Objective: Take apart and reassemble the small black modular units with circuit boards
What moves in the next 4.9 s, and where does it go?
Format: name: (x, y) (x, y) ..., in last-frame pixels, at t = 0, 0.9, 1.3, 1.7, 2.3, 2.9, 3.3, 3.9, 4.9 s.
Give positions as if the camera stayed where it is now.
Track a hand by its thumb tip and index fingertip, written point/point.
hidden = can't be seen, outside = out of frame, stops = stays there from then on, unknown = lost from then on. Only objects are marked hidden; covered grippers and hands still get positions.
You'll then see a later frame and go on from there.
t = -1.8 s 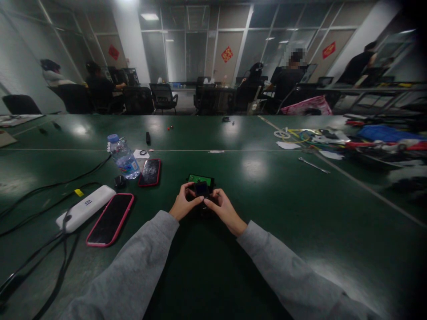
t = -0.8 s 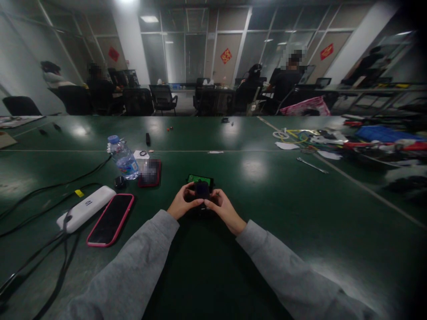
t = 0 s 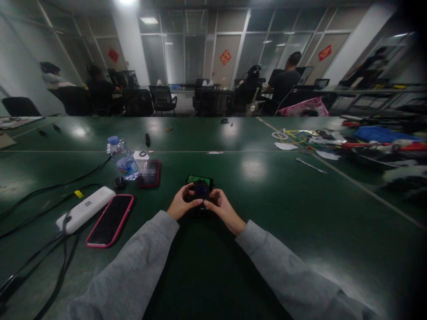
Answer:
black plastic casing: (202, 195) (214, 183) (230, 179) (228, 182) (230, 185) (233, 183) (233, 184) (230, 184) (229, 178)
green circuit board module with screen: (202, 193) hidden hidden (227, 178) (230, 181) (234, 180) (233, 183) (230, 183) hidden
left hand: (201, 200)/(193, 184) (195, 192)/(191, 182) (196, 193)/(192, 184) (196, 193)/(193, 184) (193, 191)/(191, 184) stops
right hand: (206, 202)/(212, 195) (219, 189)/(226, 183) (235, 184)/(236, 179) (233, 189)/(233, 183) (232, 190)/(236, 178) (233, 188)/(240, 179) (233, 191)/(240, 180) (233, 188)/(237, 181) (228, 190)/(229, 176)

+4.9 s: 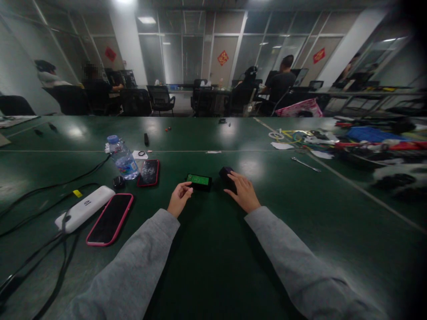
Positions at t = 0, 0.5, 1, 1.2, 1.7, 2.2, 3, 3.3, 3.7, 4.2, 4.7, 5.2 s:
black plastic casing: (199, 182) (199, 182) (197, 182) (197, 181) (194, 183) (194, 187) (195, 187) (195, 188) (202, 187) (206, 186) (209, 183) (210, 181)
right hand: (227, 188)/(228, 175) (211, 190)/(207, 180) (203, 189)/(202, 182) (203, 189)/(201, 181) (204, 188)/(204, 184) (205, 190)/(200, 190) (201, 191)/(203, 183) (201, 191)/(204, 186) (204, 186)/(211, 184) (208, 184)/(212, 183) (206, 190)/(214, 179) (210, 189)/(214, 176)

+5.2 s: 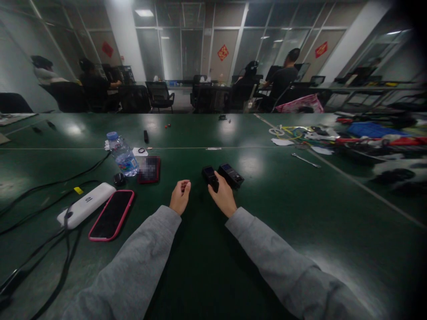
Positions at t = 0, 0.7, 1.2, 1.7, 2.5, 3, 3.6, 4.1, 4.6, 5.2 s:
black plastic casing: (232, 175) (232, 175) (232, 175) (231, 178) (227, 173) (227, 172) (227, 173) (228, 173) (228, 173) (236, 165)
black plastic casing: (210, 177) (192, 186) (192, 185) (189, 181) stops
left hand: (189, 183)/(189, 181) (186, 183)/(182, 178) (199, 192)/(191, 177) (194, 190)/(188, 178) stops
right hand: (211, 185)/(215, 172) (193, 195)/(195, 179) (216, 189)/(215, 179) (232, 187)/(238, 174) (228, 182)/(229, 170) (228, 182)/(228, 170) (227, 183)/(228, 170) (228, 183)/(228, 169) (228, 183)/(228, 170) (237, 178)/(240, 165)

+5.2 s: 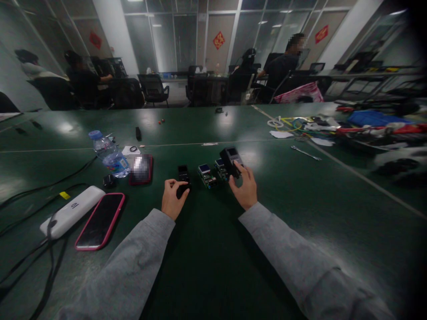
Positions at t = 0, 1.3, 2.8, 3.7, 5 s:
right hand: (233, 176)/(236, 162) (214, 188)/(213, 179) (210, 194)/(206, 179) (217, 186)/(216, 173) (225, 182)/(221, 174)

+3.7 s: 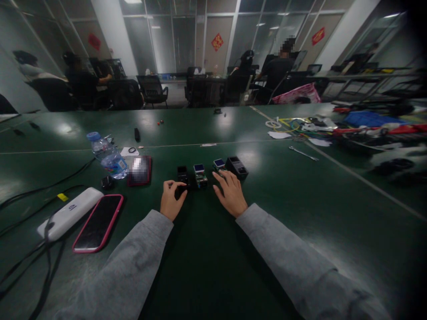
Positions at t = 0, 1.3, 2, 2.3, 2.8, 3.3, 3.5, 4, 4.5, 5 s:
left hand: (185, 191)/(185, 185) (184, 191)/(183, 185) (170, 181)/(171, 190) (174, 185)/(168, 196) (175, 185)/(166, 196) unknown
right hand: (215, 186)/(214, 174) (223, 183)/(219, 175) (236, 177)/(234, 169) stops

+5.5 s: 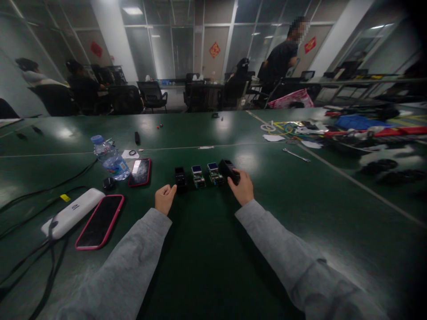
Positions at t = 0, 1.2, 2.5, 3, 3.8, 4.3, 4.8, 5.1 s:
black plastic casing: (229, 172) (230, 173) hidden hidden (381, 233) stops
right hand: (229, 177)/(234, 170) (239, 171)/(236, 172) unknown

